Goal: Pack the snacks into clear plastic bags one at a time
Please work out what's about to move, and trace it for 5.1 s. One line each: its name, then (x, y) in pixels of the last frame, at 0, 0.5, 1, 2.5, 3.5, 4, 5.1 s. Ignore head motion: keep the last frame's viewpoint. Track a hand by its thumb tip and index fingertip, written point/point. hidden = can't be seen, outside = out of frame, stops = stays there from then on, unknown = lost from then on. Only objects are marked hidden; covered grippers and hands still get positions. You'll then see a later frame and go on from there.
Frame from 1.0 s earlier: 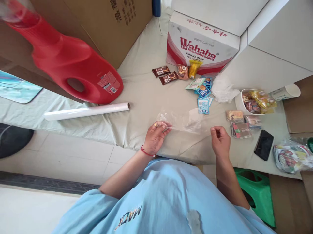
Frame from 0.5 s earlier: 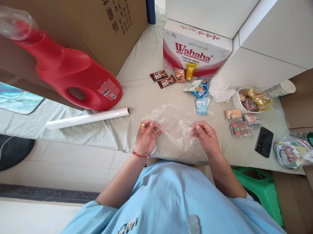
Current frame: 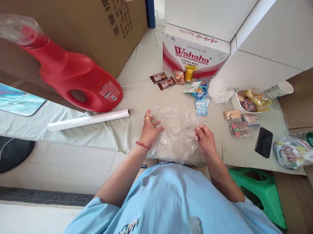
clear plastic film sheet: (175, 135) (182, 133) (183, 131) (182, 132) (178, 134) (179, 134) (182, 133)
orange-brown snack packet: (179, 77) (179, 77) (179, 77) (179, 74) (183, 124) (183, 127) (185, 127)
left hand: (165, 124)/(151, 111) (167, 122)/(167, 116) (171, 134)/(170, 120) stops
right hand: (197, 126)/(197, 130) (199, 121)/(201, 124) (205, 125)/(207, 121) (183, 83)/(179, 79) (187, 131)/(184, 120) (186, 133)/(181, 124) (172, 84)/(165, 79)

